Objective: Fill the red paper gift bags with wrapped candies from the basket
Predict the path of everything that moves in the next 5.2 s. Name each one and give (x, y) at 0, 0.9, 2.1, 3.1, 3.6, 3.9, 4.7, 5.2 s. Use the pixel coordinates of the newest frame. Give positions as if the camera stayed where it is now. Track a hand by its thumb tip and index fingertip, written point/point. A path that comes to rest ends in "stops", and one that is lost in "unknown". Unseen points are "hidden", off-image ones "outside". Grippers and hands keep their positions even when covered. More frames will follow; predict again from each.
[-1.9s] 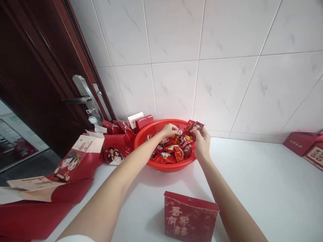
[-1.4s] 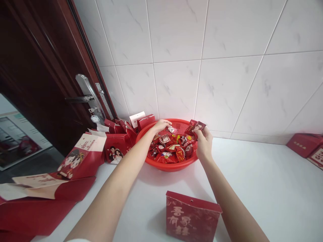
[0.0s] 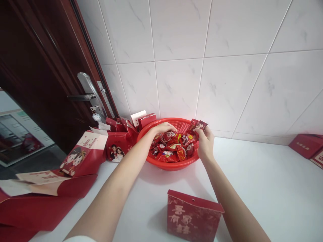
left hand: (174, 131)/(176, 132) (174, 129)/(175, 131) (168, 116)/(167, 113) (182, 141)/(189, 137) (180, 133)/(185, 129) (180, 131)/(182, 126) (182, 146)/(185, 143) (180, 131)/(180, 127)

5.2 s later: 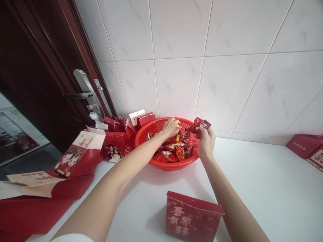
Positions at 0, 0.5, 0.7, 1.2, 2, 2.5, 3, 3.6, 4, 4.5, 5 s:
bunch of dark red candy packets: (201, 124) (201, 124) (201, 124) (201, 124) (201, 129) (210, 147) (213, 130) (209, 133) (207, 139) (203, 141) (200, 139)
red snack packet with white lettering: hidden (190, 140) (190, 140) (190, 140) (185, 126) (195, 145) (193, 131) (186, 132) (185, 138) (182, 139) (181, 138)
left hand: (179, 131)/(179, 127) (185, 144)/(190, 140) (185, 137)/(186, 137) (188, 141)/(187, 140) (173, 135)/(175, 140) (181, 147)/(184, 152) (188, 143)/(188, 138) (186, 136)/(182, 126) (184, 143)/(183, 130) (181, 140)/(180, 129) (178, 135)/(177, 127)
right hand: (200, 127)/(199, 128) (200, 127)/(200, 130) (200, 127)/(200, 129) (200, 127)/(200, 130) (195, 124)/(198, 129) (204, 129)/(201, 139) (200, 118)/(204, 131) (196, 124)/(199, 133) (194, 129)/(199, 137) (191, 130)/(198, 140) (185, 132)/(194, 140)

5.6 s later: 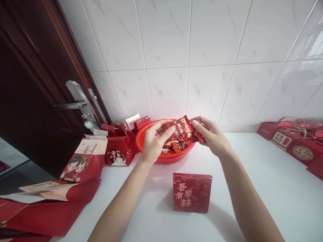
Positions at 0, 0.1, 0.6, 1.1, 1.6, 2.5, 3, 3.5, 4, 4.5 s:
red floral gift bag with gold characters: (192, 193) (192, 193) (192, 193) (192, 193) (194, 191) (203, 206) (203, 206) (203, 206) (203, 201) (200, 199)
bunch of dark red candy packets: (197, 130) (197, 129) (192, 131) (213, 124) (209, 136) (217, 167) (206, 177) (203, 179) (208, 172) (211, 157)
red snack packet with white lettering: (179, 130) (178, 130) (180, 133) (201, 129) (201, 151) (203, 179) (197, 190) (200, 199) hidden hidden
left hand: (176, 127)/(173, 122) (175, 127)/(173, 122) (180, 129)/(177, 125) (185, 192)/(182, 190) (192, 174)/(199, 179) (200, 223)/(202, 184) (200, 219)/(205, 183) (197, 216)/(201, 182) (197, 213)/(201, 184) (194, 186)/(190, 188)
right hand: (190, 119)/(190, 127) (189, 120)/(190, 127) (185, 122)/(188, 129) (206, 119)/(206, 121) (200, 144)/(207, 139) (202, 184)/(210, 175) (198, 190)/(200, 181) (198, 190)/(198, 181) (199, 180)/(207, 183) (196, 169)/(207, 167)

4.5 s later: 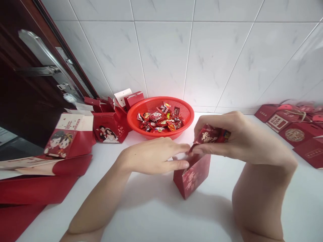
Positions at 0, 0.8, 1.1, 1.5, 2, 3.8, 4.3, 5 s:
red floral gift bag with gold characters: (192, 174) (201, 115) (196, 126) (204, 150) (193, 166) (193, 155) (187, 156) (182, 145)
bunch of dark red candy packets: (211, 136) (286, 90) (281, 96) (279, 123) (218, 151) (197, 129) (193, 147) hidden
left hand: (187, 164)/(183, 166) (187, 133)/(191, 124) (180, 136)/(201, 126) (191, 160)/(201, 155) (183, 174)/(189, 173) (185, 165)/(194, 159) (176, 164)/(180, 162) unknown
right hand: (192, 147)/(205, 147) (256, 86)/(274, 92) (252, 90)/(269, 97) (240, 135)/(244, 125) (203, 154)/(206, 167) (189, 138)/(187, 140) (201, 148)/(187, 153) (199, 137)/(192, 124)

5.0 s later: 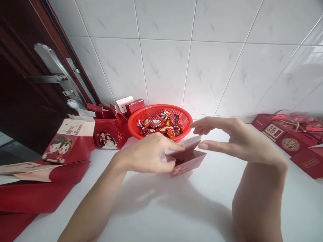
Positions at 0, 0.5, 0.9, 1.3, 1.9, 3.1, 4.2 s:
red floral gift bag with gold characters: (180, 153) (176, 144) (189, 113) (187, 121) (176, 128) (176, 142) (173, 143)
right hand: (197, 146)/(191, 133) (179, 119)/(176, 120) (209, 95)/(205, 100) (206, 95)/(205, 105) (187, 106)/(184, 107) (181, 113)/(179, 107) (182, 114)/(179, 119)

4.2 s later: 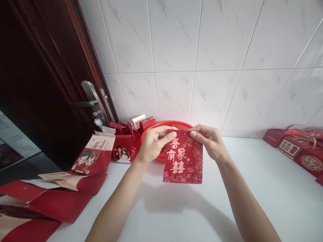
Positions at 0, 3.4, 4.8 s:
red and cream gift bag with cartoon couple: (93, 155) (97, 154) (169, 169)
left hand: (179, 133)/(178, 131) (120, 135)/(120, 143) (159, 156)/(166, 148)

